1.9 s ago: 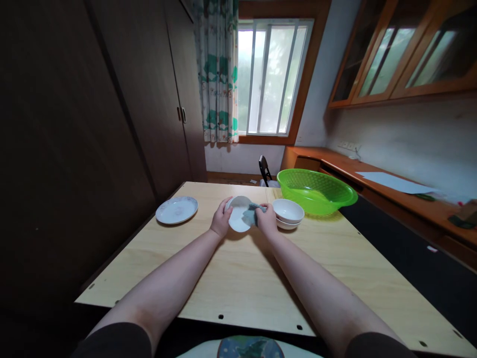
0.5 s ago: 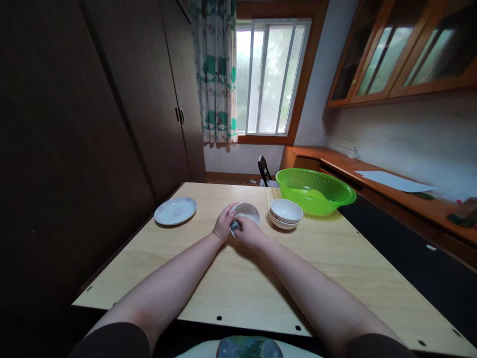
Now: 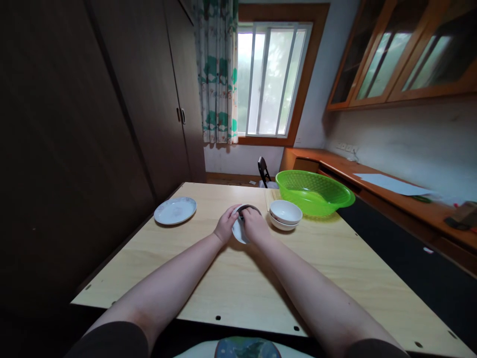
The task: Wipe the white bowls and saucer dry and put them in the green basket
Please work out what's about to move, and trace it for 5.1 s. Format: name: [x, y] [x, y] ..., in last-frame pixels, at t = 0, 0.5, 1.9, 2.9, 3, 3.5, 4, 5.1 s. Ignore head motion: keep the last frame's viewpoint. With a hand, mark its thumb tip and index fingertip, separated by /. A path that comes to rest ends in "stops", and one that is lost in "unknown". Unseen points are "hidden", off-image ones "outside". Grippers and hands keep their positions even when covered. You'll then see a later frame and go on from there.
white bowl with flower print: [242, 221] [245, 218] [239, 216] [244, 221] [244, 222] [241, 224] [245, 201] [243, 202]
grey-blue wiping cloth: [241, 216] [234, 230] [251, 212] [255, 208] [254, 212] [249, 211] [251, 190] [251, 187]
left hand: [238, 212]/[241, 206] [236, 213]/[239, 205] [232, 210]/[241, 209] [237, 215]/[247, 215] [237, 215]/[248, 216] [227, 204]/[233, 208] [244, 185]/[239, 198] [232, 189]/[231, 201]
right hand: [243, 219]/[240, 215] [236, 232]/[230, 230] [254, 212]/[249, 202] [258, 202]/[256, 209] [257, 204]/[259, 214] [253, 206]/[256, 218] [256, 184]/[253, 196] [258, 186]/[252, 178]

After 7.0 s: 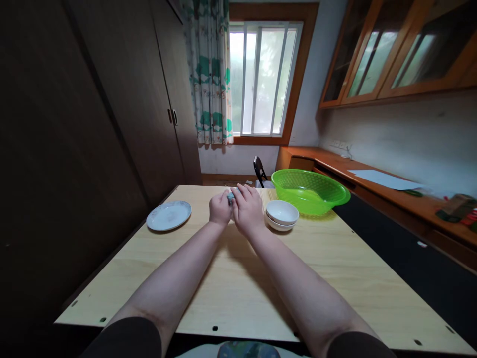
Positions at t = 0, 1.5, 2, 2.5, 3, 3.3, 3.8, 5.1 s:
grey-blue wiping cloth: [230, 198] [252, 189] [245, 197] [248, 190] [238, 192] [253, 189] [248, 188] [254, 191]
left hand: [228, 190]/[228, 202] [220, 191]/[226, 197] [234, 192]/[234, 204] [224, 192]/[226, 203] [225, 194]/[227, 205] [219, 193]/[223, 198] [220, 195]/[222, 197] [212, 188]/[220, 183]
right hand: [234, 198]/[231, 188] [257, 185]/[253, 196] [241, 194]/[245, 201] [253, 187]/[245, 182] [244, 192]/[238, 181] [259, 186]/[251, 180] [253, 189]/[249, 177] [253, 186]/[253, 182]

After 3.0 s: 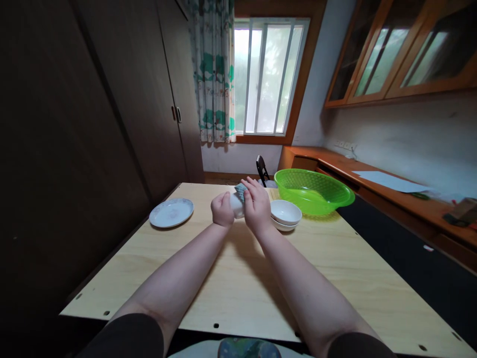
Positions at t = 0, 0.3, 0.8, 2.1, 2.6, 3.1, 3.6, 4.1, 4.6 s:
white bowl with flower print: [237, 205] [239, 200] [237, 200] [235, 193] [234, 196] [236, 198] [230, 195] [237, 196] [231, 193]
grey-blue wiping cloth: [241, 191] [256, 188] [251, 187] [257, 191] [240, 192] [247, 191] [237, 196] [247, 195] [249, 200]
left hand: [228, 192]/[230, 204] [222, 192]/[226, 197] [223, 194]/[224, 195] [215, 186]/[223, 182] [219, 190]/[225, 188] [219, 189]/[226, 187] [216, 187]/[223, 188] [223, 189]/[231, 190] [211, 188]/[218, 184]
right hand: [247, 191]/[242, 180] [262, 185]/[254, 179] [256, 188]/[252, 176] [256, 185]/[256, 181] [240, 198]/[234, 194] [250, 192]/[244, 187] [237, 203]/[230, 196] [252, 189]/[245, 186] [251, 191]/[247, 188]

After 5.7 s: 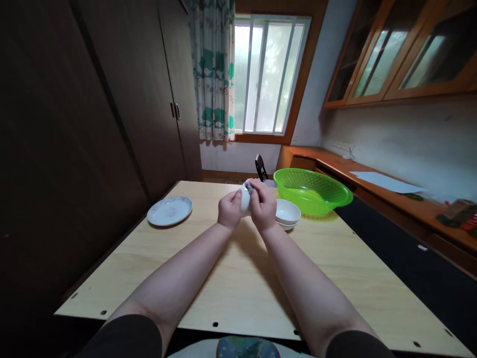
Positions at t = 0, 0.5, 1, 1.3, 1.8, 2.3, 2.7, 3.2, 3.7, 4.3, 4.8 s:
white bowl with flower print: [245, 200] [248, 198] [246, 193] [240, 187] [236, 188] [246, 199] [249, 200] [284, 204] [284, 207] stops
grey-blue wiping cloth: [250, 188] [257, 193] [259, 194] [260, 194] [242, 235] [244, 238] [244, 238] [244, 238] [248, 240] [257, 225] [247, 230]
left hand: [241, 189]/[246, 197] [245, 189]/[244, 199] [228, 182]/[234, 189] [216, 178]/[228, 175] [221, 171]/[225, 178] [244, 191]/[235, 202] [248, 192]/[241, 200] [259, 204]/[257, 203] [248, 236]/[249, 222] [254, 232]/[255, 222] [240, 223]/[244, 213]
right hand: [254, 190]/[249, 181] [260, 180]/[253, 174] unknown

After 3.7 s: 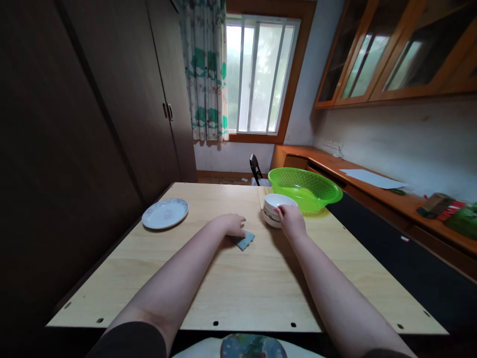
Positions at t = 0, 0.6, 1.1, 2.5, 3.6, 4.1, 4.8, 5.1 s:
grey-blue wiping cloth: [244, 240] [253, 224] [243, 230] [240, 242] [238, 233] [241, 231] [238, 229] [240, 224]
white saucer with patterned rim: [165, 214] [165, 214] [165, 214] [196, 212] [222, 216] [225, 210] [224, 207] [223, 211]
left hand: [245, 236]/[245, 221] [250, 231]/[251, 222] [236, 223]/[240, 213] [176, 208]/[178, 203] [202, 209]/[203, 201] [220, 224]/[218, 207] [223, 232]/[225, 221] [215, 231]/[221, 219]
right hand: [275, 207]/[276, 214] [248, 222]/[251, 213] [246, 227]/[248, 217] [241, 231]/[241, 225] [234, 224]/[233, 222] [238, 220]/[237, 221] [234, 220]/[234, 222] [239, 218]/[241, 219]

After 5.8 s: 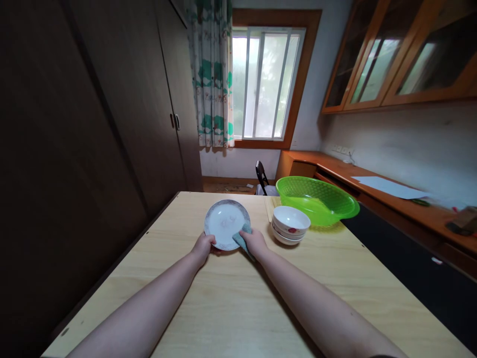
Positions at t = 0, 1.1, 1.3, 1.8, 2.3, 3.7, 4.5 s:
left hand: [216, 241]/[221, 230] [222, 239]/[222, 228] [221, 241]/[221, 226] [216, 239]/[217, 225] [210, 236]/[212, 225] [217, 232]/[220, 224] [211, 238]/[216, 225]

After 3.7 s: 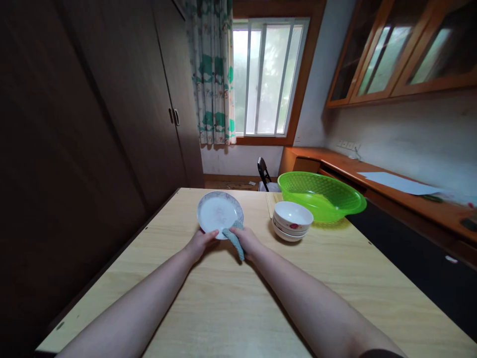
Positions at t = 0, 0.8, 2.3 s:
left hand: [216, 228]/[220, 220] [210, 234]/[215, 221] [203, 223]/[208, 221]

